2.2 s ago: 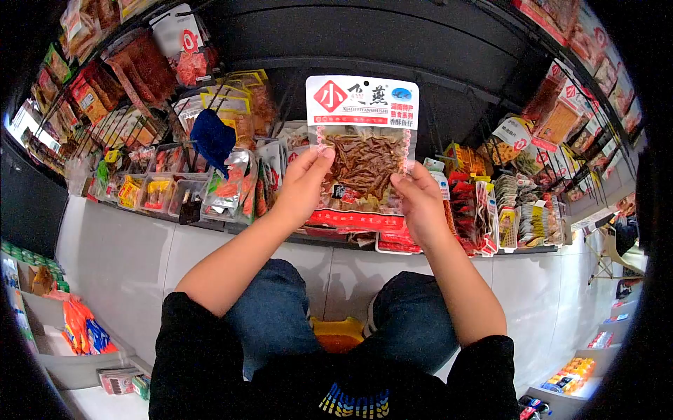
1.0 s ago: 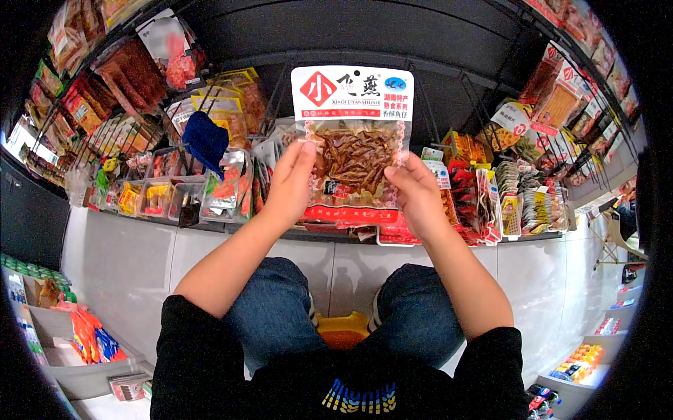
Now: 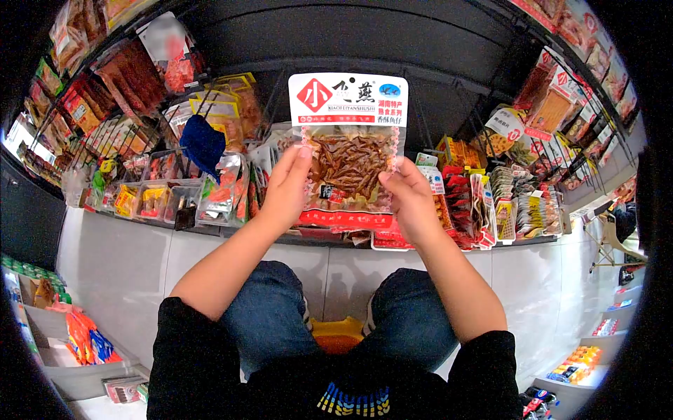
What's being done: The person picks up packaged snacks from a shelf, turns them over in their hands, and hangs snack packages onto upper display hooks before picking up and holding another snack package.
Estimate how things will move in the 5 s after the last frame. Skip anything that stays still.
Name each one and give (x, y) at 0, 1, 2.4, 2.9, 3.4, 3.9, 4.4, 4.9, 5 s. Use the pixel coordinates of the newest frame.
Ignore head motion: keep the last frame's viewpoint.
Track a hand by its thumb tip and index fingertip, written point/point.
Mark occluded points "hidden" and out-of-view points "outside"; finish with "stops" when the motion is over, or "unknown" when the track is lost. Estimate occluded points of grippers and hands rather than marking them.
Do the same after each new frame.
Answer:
white and red packet of small dried fish: (348, 152) (346, 152) (345, 152) (346, 153) (354, 151) (387, 136) (360, 130) (351, 145) (351, 147)
left hand: (306, 147)/(317, 150) (305, 147)/(316, 148) (303, 147)/(316, 150) (304, 146)/(318, 151) (308, 151)/(319, 145) (314, 164)/(313, 138) (364, 197)/(357, 144) (334, 171)/(345, 148) (324, 162)/(337, 147)
right hand: (385, 171)/(380, 159) (384, 172)/(378, 158) (383, 172)/(377, 159) (385, 171)/(381, 156) (391, 167)/(388, 155) (419, 157)/(418, 144) (384, 181)/(386, 163) (350, 213)/(354, 169) (350, 214)/(354, 173)

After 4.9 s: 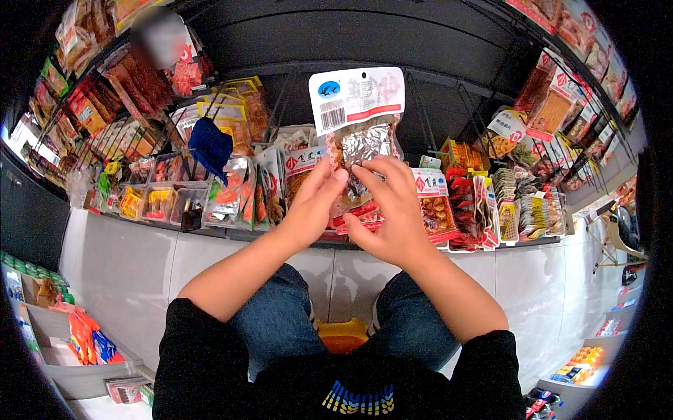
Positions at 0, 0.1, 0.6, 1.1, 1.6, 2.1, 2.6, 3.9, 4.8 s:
left hand: (344, 170)/(353, 148) (333, 161)/(345, 148) (312, 149)/(323, 143) (315, 152)/(325, 142) (318, 152)/(324, 140) unknown
right hand: (358, 210)/(363, 167) (359, 211)/(362, 171) (403, 163)/(406, 146) (403, 164)/(403, 167) (402, 166)/(406, 172) (401, 167)/(404, 168) (403, 166)/(403, 166) (401, 167)/(404, 161) (400, 169)/(408, 170)

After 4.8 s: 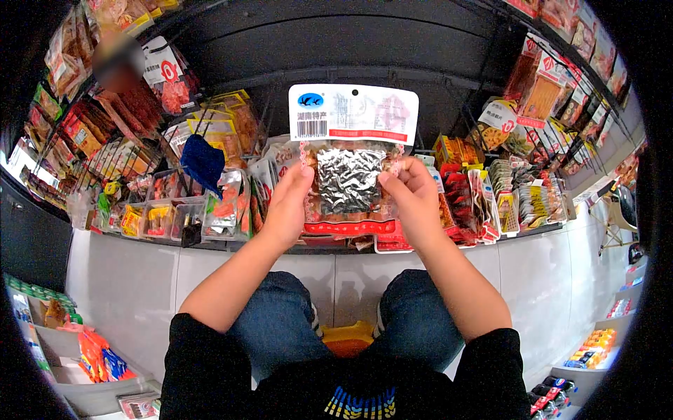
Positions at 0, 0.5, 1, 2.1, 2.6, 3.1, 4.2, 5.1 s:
white and red packet of small dried fish: (351, 160) (347, 160) (341, 162) (342, 155) (384, 125) (357, 121) (331, 146) (501, 54)
left hand: (304, 163)/(317, 157) (305, 164)/(319, 163) (301, 162)/(313, 157) (296, 156)/(308, 153) (318, 173)/(319, 148) (357, 196)/(346, 145) (312, 180)/(317, 170) (448, 120)/(435, 91)
right hand: (384, 172)/(392, 172) (382, 175)/(395, 178) (377, 176)/(387, 182) (378, 179)/(371, 169) (409, 160)/(405, 151) (373, 190)/(378, 157) (378, 187)/(397, 149) (524, 138)/(520, 136)

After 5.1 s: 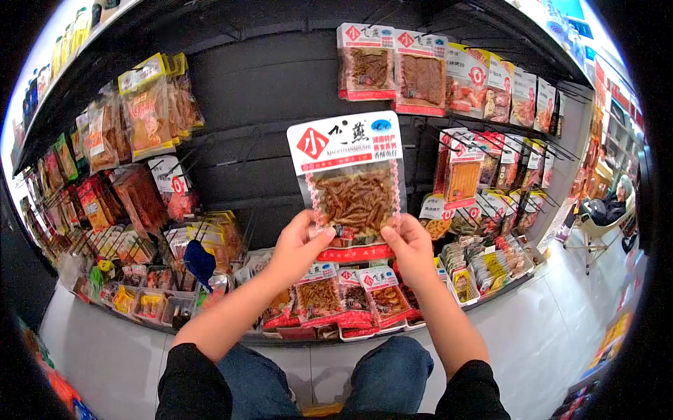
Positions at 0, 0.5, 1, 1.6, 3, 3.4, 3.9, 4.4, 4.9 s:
white and red packet of small dried fish: (350, 189) (404, 79) (402, 50) (398, 57) (372, 82) hidden hidden hidden hidden
left hand: (332, 229)/(329, 215) (376, 100)/(375, 98) (379, 59)/(379, 60) (360, 89)/(360, 93) (334, 112)/(339, 106) (281, 256)/(285, 255) (278, 314)/(280, 308) (277, 317)/(279, 311) (280, 321)/(280, 314)
right hand: (386, 226)/(387, 225) (434, 116)/(432, 118) (430, 77)/(428, 78) (437, 95)/(437, 99) (416, 112)/(416, 105) (397, 243)/(395, 244) (346, 299)/(349, 295) (359, 305)/(360, 308) (366, 302)/(368, 307)

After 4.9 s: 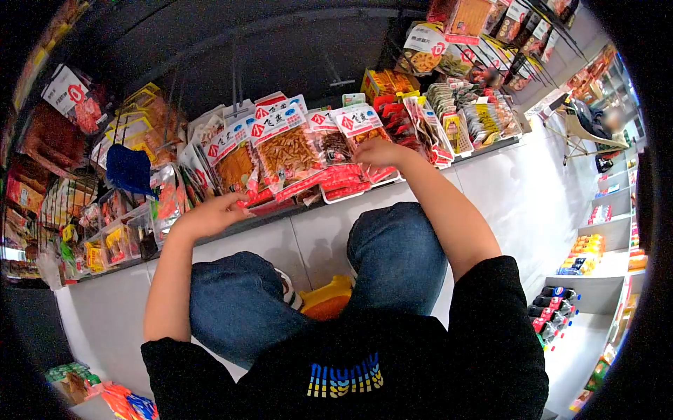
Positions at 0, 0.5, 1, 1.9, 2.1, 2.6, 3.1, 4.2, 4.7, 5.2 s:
white and red packet of dark duck meat skewers: (427, 129) (427, 129) (427, 129) (424, 125) (422, 125) (421, 120) (367, 129) (254, 139) (233, 104) (246, 107)
left hand: (246, 216)/(245, 203) (253, 217)/(249, 204) (258, 216)/(255, 203) (359, 166)/(361, 166) (372, 159)/(378, 159) (404, 144)/(404, 143) (374, 131)/(389, 135) (226, 188)/(230, 168) (191, 144)/(199, 128) (202, 130)/(212, 136)
right hand: (354, 159)/(356, 163) (354, 162)/(354, 163) (361, 154)/(365, 159) (438, 137)/(440, 136) (437, 136)/(438, 137) (427, 131)/(431, 129) (381, 158)/(380, 148) (313, 116)/(314, 92) (265, 104)/(261, 106) (279, 96)/(270, 101)

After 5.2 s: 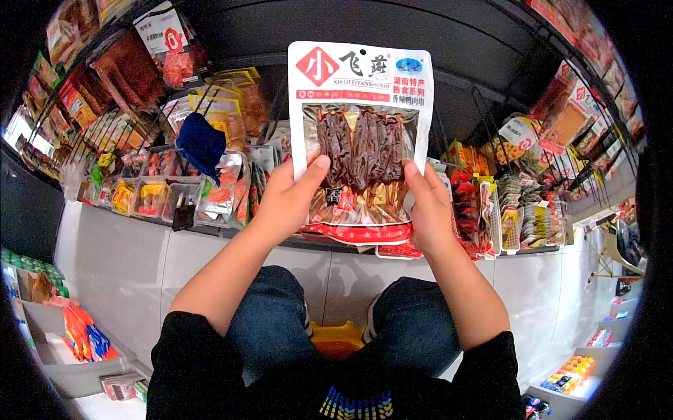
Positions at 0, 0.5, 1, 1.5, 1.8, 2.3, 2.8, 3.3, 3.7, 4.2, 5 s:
white and red packet of dark duck meat skewers: (359, 143) (355, 158) (345, 159) (350, 154) (354, 159) (355, 157) (357, 160) (356, 162) (359, 162) (363, 160) (379, 155)
left hand: (325, 157)/(328, 165) (316, 168)/(322, 181) (303, 170)/(309, 175) (307, 167)/(311, 168) (317, 170)/(321, 171) (319, 170)/(324, 175) (327, 180)/(330, 174) (331, 181)/(334, 173) (333, 182)/(336, 170) (330, 180)/(327, 159) (361, 216)/(357, 168)
right hand: (412, 161)/(397, 157) (411, 172)/(391, 168) (397, 178)/(377, 174) (403, 174)/(383, 170) (403, 177)/(386, 173) (404, 177)/(389, 171) (401, 180)/(388, 171) (400, 181)/(388, 173) (399, 184)/(389, 174) (398, 184)/(392, 174) (399, 187)/(396, 166)

